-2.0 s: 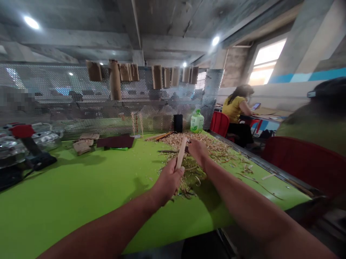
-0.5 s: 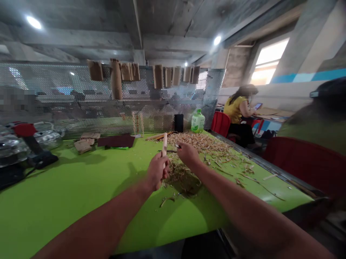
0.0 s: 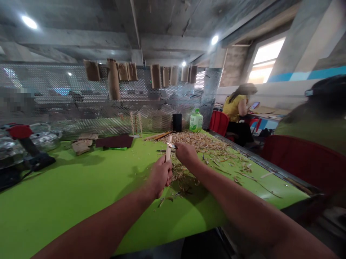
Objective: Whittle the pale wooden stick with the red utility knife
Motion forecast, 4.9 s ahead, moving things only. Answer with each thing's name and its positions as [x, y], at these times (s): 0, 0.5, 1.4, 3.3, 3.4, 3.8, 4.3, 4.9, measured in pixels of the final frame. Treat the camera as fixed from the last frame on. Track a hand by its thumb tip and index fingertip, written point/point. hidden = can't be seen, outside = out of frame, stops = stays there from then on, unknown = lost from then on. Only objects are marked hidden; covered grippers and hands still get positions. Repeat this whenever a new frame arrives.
pale wooden stick: [168, 155] [182, 157] [174, 153] [164, 152] [163, 152] [165, 153] [185, 159] [170, 156]
red utility knife: [176, 147] [191, 141] [187, 142] [182, 144] [179, 147] [173, 151] [176, 148] [179, 144]
left hand: [172, 161]/[174, 162] [181, 167]/[183, 163] [175, 161]/[176, 157] [166, 155]/[168, 158] [166, 154]/[168, 158] [171, 156]/[169, 158] [186, 170]/[187, 166] [173, 162]/[176, 162]
right hand: [177, 148]/[175, 150] [188, 143]/[187, 144] [186, 143]/[184, 143] [180, 145]/[178, 144] [176, 147]/[173, 145] [173, 150]/[172, 153] unknown

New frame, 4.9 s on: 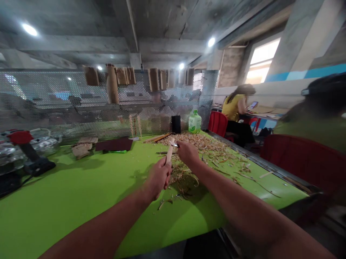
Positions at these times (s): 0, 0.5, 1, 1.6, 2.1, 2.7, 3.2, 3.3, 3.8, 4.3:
pale wooden stick: [169, 158] [172, 157] [176, 155] [170, 155] [183, 158] [168, 155] [172, 156] [171, 157] [170, 154] [163, 157]
red utility knife: [178, 146] [181, 144] [195, 139] [180, 145] [194, 140] [176, 147] [181, 143] [181, 143] [189, 141] [175, 150]
left hand: [172, 164]/[175, 164] [175, 165]/[176, 160] [180, 167]/[182, 165] [175, 163]/[175, 160] [185, 171]/[188, 173] [172, 161]/[173, 163] [175, 164]/[177, 161] [175, 164]/[176, 159] [172, 160]/[175, 159] [168, 155]/[168, 158]
right hand: [180, 148]/[177, 147] [181, 146]/[177, 144] [190, 139]/[189, 140] [181, 147]/[177, 144] [190, 140]/[190, 141] [177, 148]/[174, 146] [181, 145]/[177, 142] [181, 145]/[177, 142] [186, 139]/[185, 140] [173, 151]/[169, 148]

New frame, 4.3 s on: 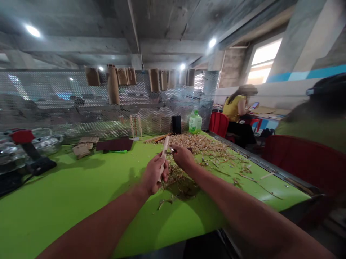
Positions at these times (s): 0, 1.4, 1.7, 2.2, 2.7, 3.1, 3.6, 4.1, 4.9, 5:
pale wooden stick: [163, 158] [160, 155] [162, 154] [164, 156] [184, 159] [163, 156] [166, 155] [186, 162] [163, 155] [163, 155]
red utility knife: [175, 150] [177, 148] [170, 154] [171, 153] [193, 141] [178, 147] [173, 151] [172, 152] stops
left hand: [168, 156]/[168, 158] [167, 160]/[165, 160] [168, 160]/[167, 158] [170, 162]/[170, 156] [187, 176]/[188, 169] [168, 159]/[168, 159] [172, 161]/[173, 156] [185, 171]/[188, 168] [168, 159]/[167, 159] [169, 160]/[168, 159]
right hand: [173, 151]/[169, 148] [175, 149]/[172, 147] [170, 155]/[167, 154] [172, 152]/[171, 154] [190, 142]/[189, 143] [176, 148]/[173, 145] [175, 150]/[174, 152] [188, 144]/[187, 145] [171, 154]/[168, 154] [171, 154]/[169, 155]

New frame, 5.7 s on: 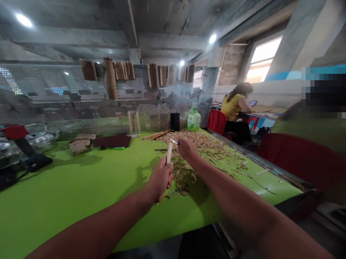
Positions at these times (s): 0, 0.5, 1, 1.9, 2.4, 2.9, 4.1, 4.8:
pale wooden stick: [169, 158] [164, 153] [165, 155] [165, 158] [150, 139] [147, 146] [160, 148] [160, 148]
red utility knife: [178, 143] [179, 142] [173, 146] [185, 142] [176, 150] [177, 150] [168, 151] [171, 148]
left hand: [174, 164]/[175, 158] [168, 159]/[169, 159] [170, 160]/[171, 158] [167, 158]/[169, 153] [156, 145]/[154, 140] [153, 150]/[150, 148] [165, 155]/[163, 154] [167, 156]/[163, 156]
right hand: [179, 143]/[176, 144] [178, 143]/[176, 142] [174, 147]/[171, 148] [176, 136]/[178, 141] [165, 145]/[169, 151] [166, 147]/[169, 150] [169, 151]/[167, 153] [171, 149]/[168, 148]

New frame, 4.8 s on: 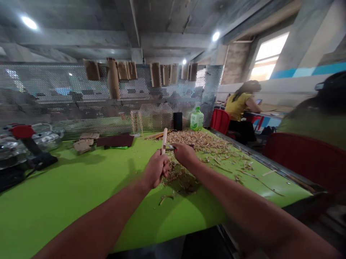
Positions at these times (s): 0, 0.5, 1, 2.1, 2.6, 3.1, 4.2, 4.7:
pale wooden stick: [164, 148] [167, 150] [178, 153] [199, 163] [166, 149] [165, 148] [185, 158] [165, 149]
red utility knife: [174, 148] [175, 147] [193, 136] [191, 139] [178, 145] [172, 149] [199, 137] [178, 145]
left hand: [171, 156]/[167, 155] [173, 158]/[173, 154] [183, 164]/[183, 161] [193, 171]/[194, 169] [168, 152]/[170, 152] [172, 156]/[169, 152] [186, 172]/[186, 159] [169, 154]/[169, 154]
right hand: [175, 149]/[171, 148] [176, 148]/[174, 150] [190, 139]/[189, 140] [188, 142]/[187, 142] [176, 145]/[173, 139] [173, 150]/[170, 150] [195, 138]/[195, 140] [175, 145]/[172, 143]

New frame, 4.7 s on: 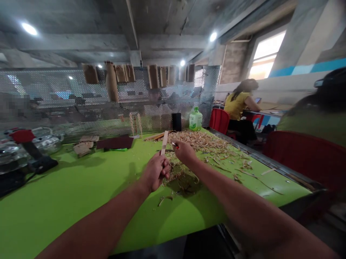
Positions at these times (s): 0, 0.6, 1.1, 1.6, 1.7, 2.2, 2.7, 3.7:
pale wooden stick: [163, 150] [161, 149] [172, 157] [165, 150] [164, 150] [167, 152] [177, 155] [161, 167]
red utility knife: [176, 145] [169, 151] [183, 138] [182, 142] [173, 148] [176, 145] [192, 137] [183, 143]
left hand: [167, 155]/[168, 155] [167, 154]/[164, 155] [182, 171]/[182, 165] [170, 158]/[169, 158] [169, 156]/[168, 155] [172, 159]/[172, 158] [183, 167]/[184, 159] [167, 157]/[168, 158]
right hand: [174, 146]/[171, 144] [171, 152]/[168, 153] [183, 143]/[180, 144] [179, 143]/[177, 139] [172, 149]/[168, 146] [177, 146]/[174, 147] [187, 136]/[188, 139] [175, 142]/[175, 145]

